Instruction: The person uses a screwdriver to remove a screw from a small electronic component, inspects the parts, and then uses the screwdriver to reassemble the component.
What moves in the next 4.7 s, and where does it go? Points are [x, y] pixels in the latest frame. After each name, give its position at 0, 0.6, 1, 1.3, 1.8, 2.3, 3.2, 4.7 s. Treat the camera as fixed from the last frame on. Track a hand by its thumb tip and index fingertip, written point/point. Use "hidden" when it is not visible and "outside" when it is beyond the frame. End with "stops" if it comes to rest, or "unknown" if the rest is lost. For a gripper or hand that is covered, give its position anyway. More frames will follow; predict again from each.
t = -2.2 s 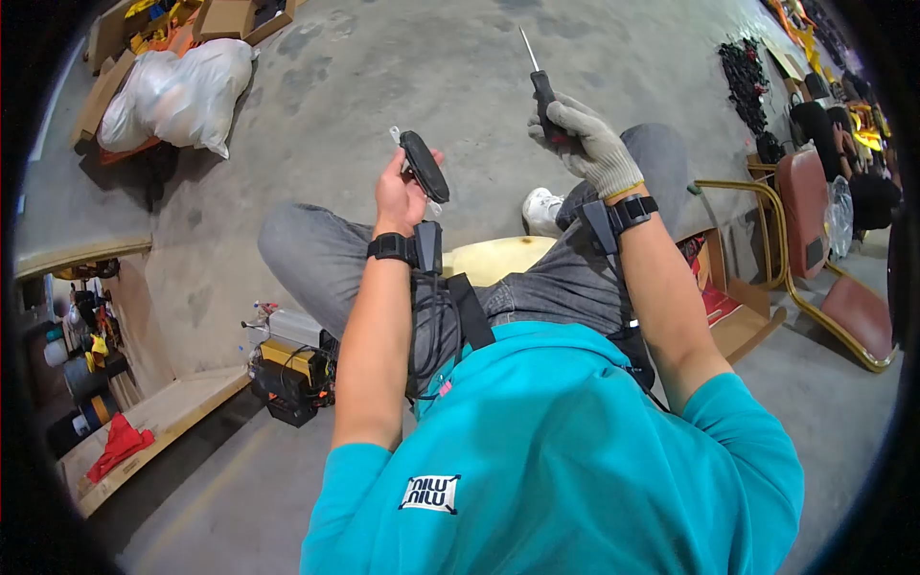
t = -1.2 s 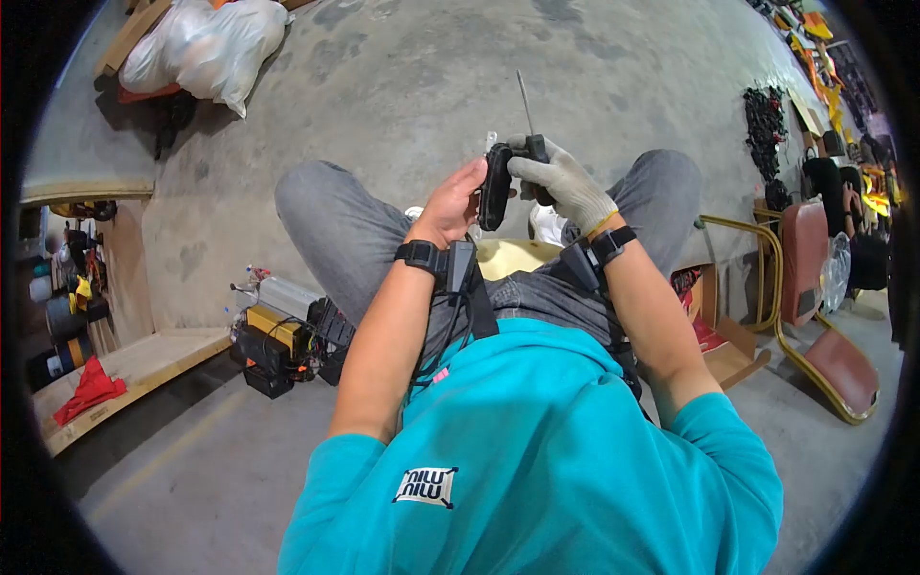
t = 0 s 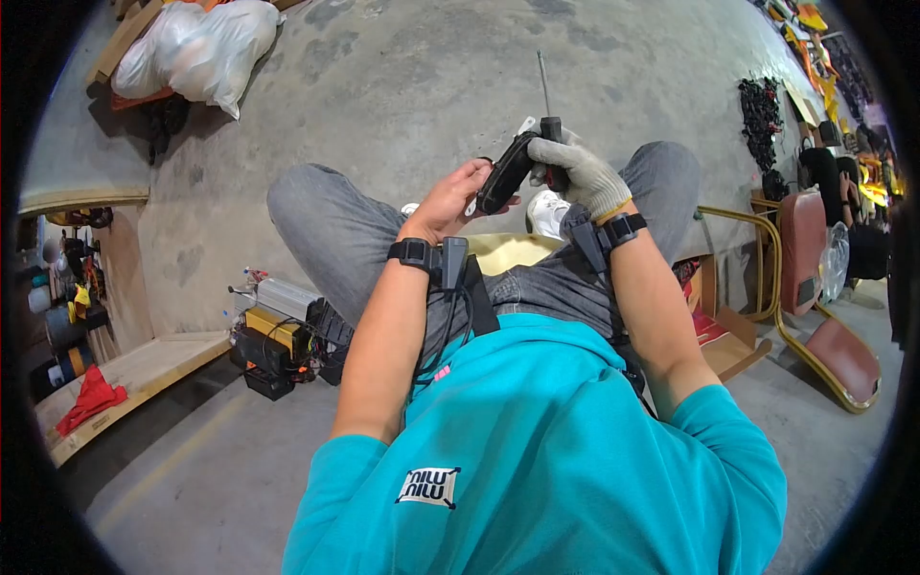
black and red screwdriver: [551, 125] [551, 127] [547, 113] [553, 114] [538, 133] [535, 136] [537, 137] [537, 147]
white display module with cable: [499, 168] [478, 158] [450, 144] [444, 144] [447, 146] stops
black oval plastic cover: [507, 172] [488, 161] [459, 146] [451, 146] [454, 147] stops
left hand: [487, 167]/[504, 171] [466, 153]/[497, 162] [435, 141]/[468, 149] [428, 140]/[461, 149] [435, 142]/[463, 153] [437, 143]/[464, 156] stops
right hand: [531, 145]/[524, 140] [533, 141]/[533, 141] [566, 135]/[560, 120] [588, 117]/[582, 107] [574, 126]/[566, 120] [571, 128]/[564, 122] [571, 123]/[564, 125] [571, 132]/[561, 136]

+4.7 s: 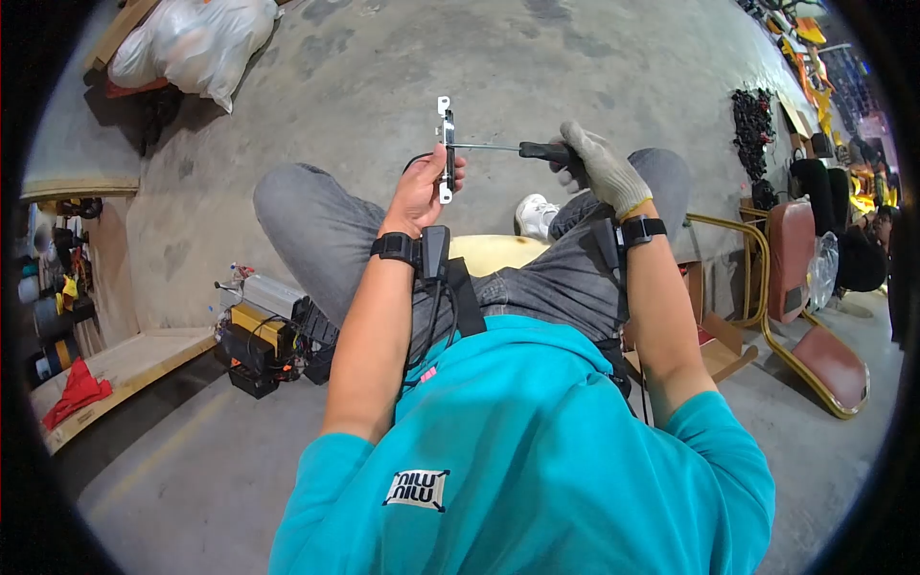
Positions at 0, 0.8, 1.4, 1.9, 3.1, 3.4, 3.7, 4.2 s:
white display module with cable: [444, 149] [445, 150] [445, 150] [444, 149] [441, 149] [442, 149] [441, 149] [426, 143]
left hand: [436, 144]/[457, 161] [436, 144]/[460, 161] [435, 145]/[458, 161] [437, 144]/[459, 161] [432, 144]/[457, 160] [432, 144]/[458, 160] [432, 144]/[457, 160] [423, 140]/[443, 145]
right hand: [563, 135]/[553, 139] [572, 125]/[563, 127] [578, 119]/[566, 120] [574, 123]/[562, 123] [570, 130]/[558, 129] stops

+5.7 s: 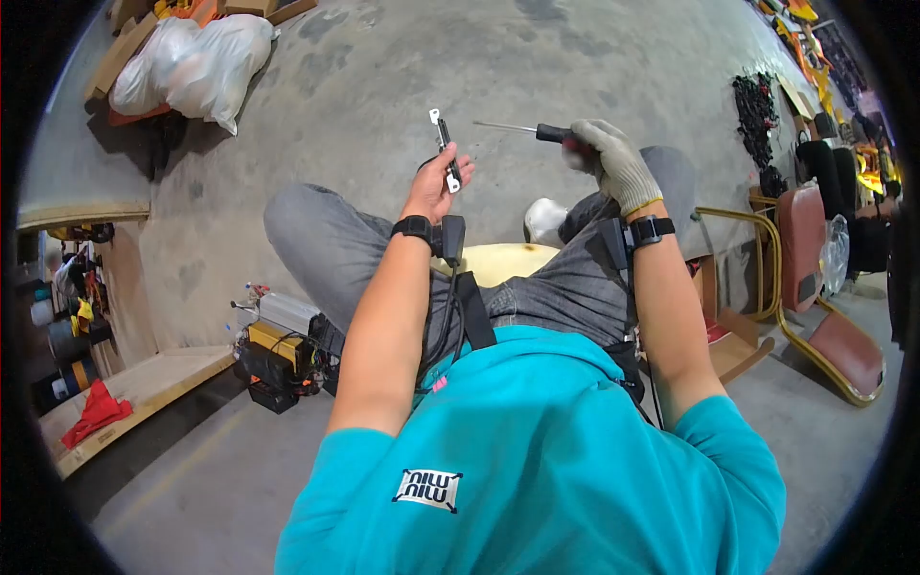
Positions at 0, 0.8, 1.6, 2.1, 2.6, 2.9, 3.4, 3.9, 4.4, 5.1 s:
black and red screwdriver: [546, 132] [548, 111] [528, 152] stops
white display module with cable: [443, 149] [429, 130] [425, 153] stops
black oval plastic cover: [448, 149] [437, 132] [431, 153] [434, 152] stops
left hand: [450, 141]/[457, 151] [435, 126]/[450, 134] [418, 160]/[438, 162] [423, 159]/[446, 161] [426, 160]/[447, 160] [425, 160]/[446, 159] [428, 160]/[447, 159] stops
right hand: [580, 124]/[572, 129] [589, 113]/[574, 117] [565, 142]/[554, 136] [562, 143]/[553, 142] [563, 139]/[552, 143] [562, 137]/[552, 145] [561, 136]/[557, 155] [563, 135]/[552, 138] [562, 135]/[549, 144] [573, 122]/[556, 123]

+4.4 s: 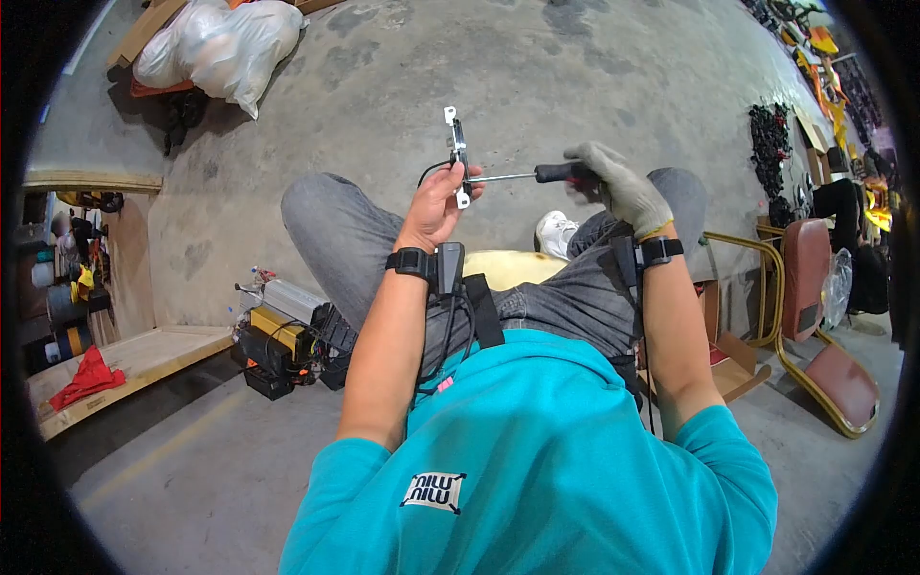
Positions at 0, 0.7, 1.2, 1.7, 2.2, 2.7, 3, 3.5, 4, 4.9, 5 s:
black and red screwdriver: [545, 174] [546, 168] [544, 175] [546, 173] [548, 165] [571, 128] [545, 150] [488, 169] [492, 169] [560, 140] [563, 137]
right hand: [584, 149]/[571, 156] [596, 137]/[579, 137] [583, 153]/[573, 154] [577, 168]/[571, 166] [593, 142]/[580, 139] [607, 136]/[590, 144] [523, 186]/[517, 179] [482, 187]/[486, 172] [488, 183]/[492, 173] [543, 152]/[545, 155] [544, 147]/[546, 148]

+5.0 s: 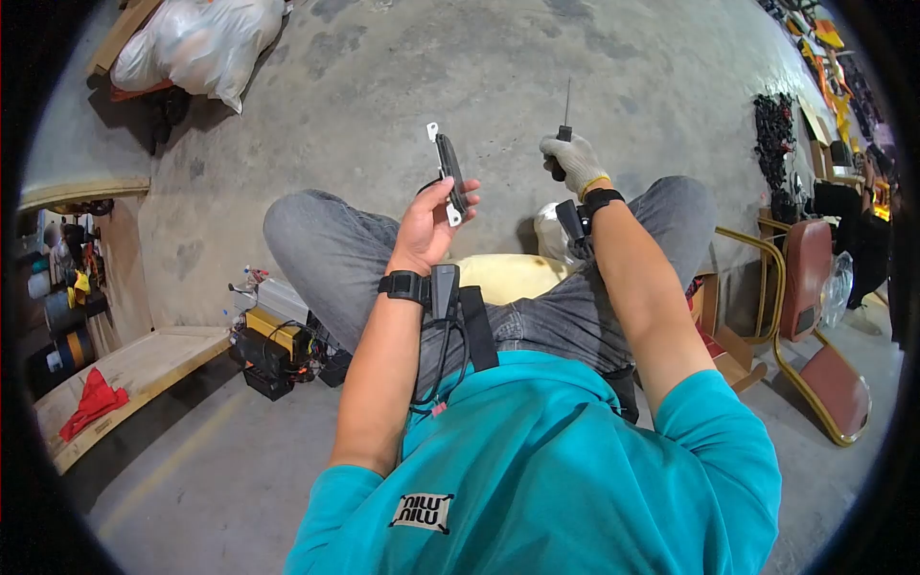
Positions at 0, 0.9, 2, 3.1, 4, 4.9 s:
black and red screwdriver: [563, 134] [532, 167] [521, 177] [525, 174] [557, 160] [571, 165]
white display module with cable: [444, 174] [478, 179] [486, 197] [484, 194] [459, 182] [448, 179]
black oval plastic cover: [453, 172] [485, 181] [496, 202] [494, 202] [509, 197] [522, 190]
left hand: [442, 178]/[463, 180] [489, 199]/[487, 182] [475, 184]/[495, 185] [470, 180]/[496, 188] [444, 171]/[475, 168] [420, 161]/[470, 175]
right hand: [544, 144]/[545, 146] [504, 175]/[507, 168] [492, 191]/[498, 172] [500, 195]/[501, 160] [532, 159]/[531, 160] [546, 178]/[546, 170]

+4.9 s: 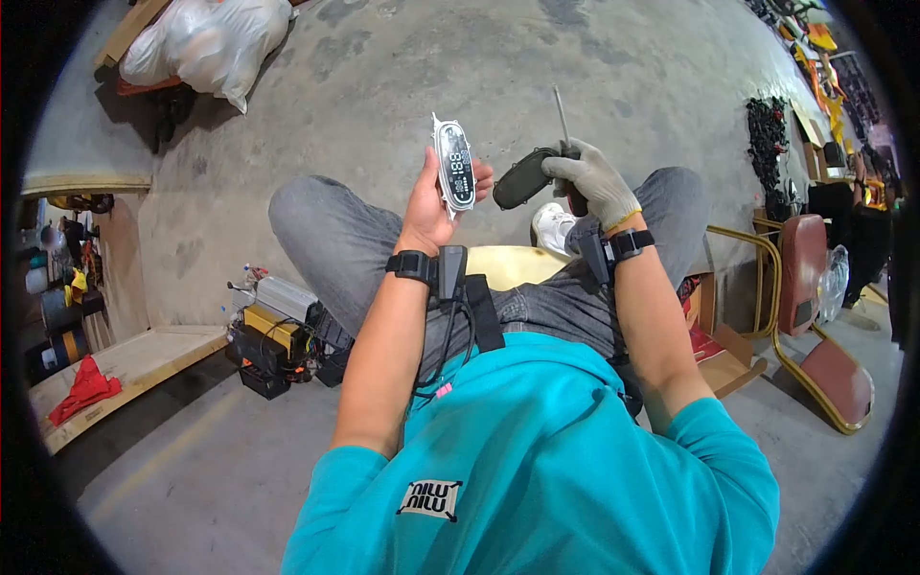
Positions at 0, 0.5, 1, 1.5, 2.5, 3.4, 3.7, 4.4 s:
black and red screwdriver: [571, 154] [591, 155] [566, 157] [560, 159] stops
white display module with cable: [454, 165] [473, 173] [489, 182] [493, 179] [491, 186] stops
black oval plastic cover: [525, 178] [537, 190] [514, 187] [508, 188] [508, 195] stops
left hand: [428, 148]/[475, 162] [445, 151]/[488, 168] [475, 164]/[512, 180] [485, 169]/[513, 187] [476, 168]/[515, 183] [486, 180]/[518, 188] stops
right hand: [548, 166]/[548, 160] [565, 163]/[557, 150] [543, 155]/[536, 153] [539, 157]/[532, 158] [533, 167]/[526, 161] stops

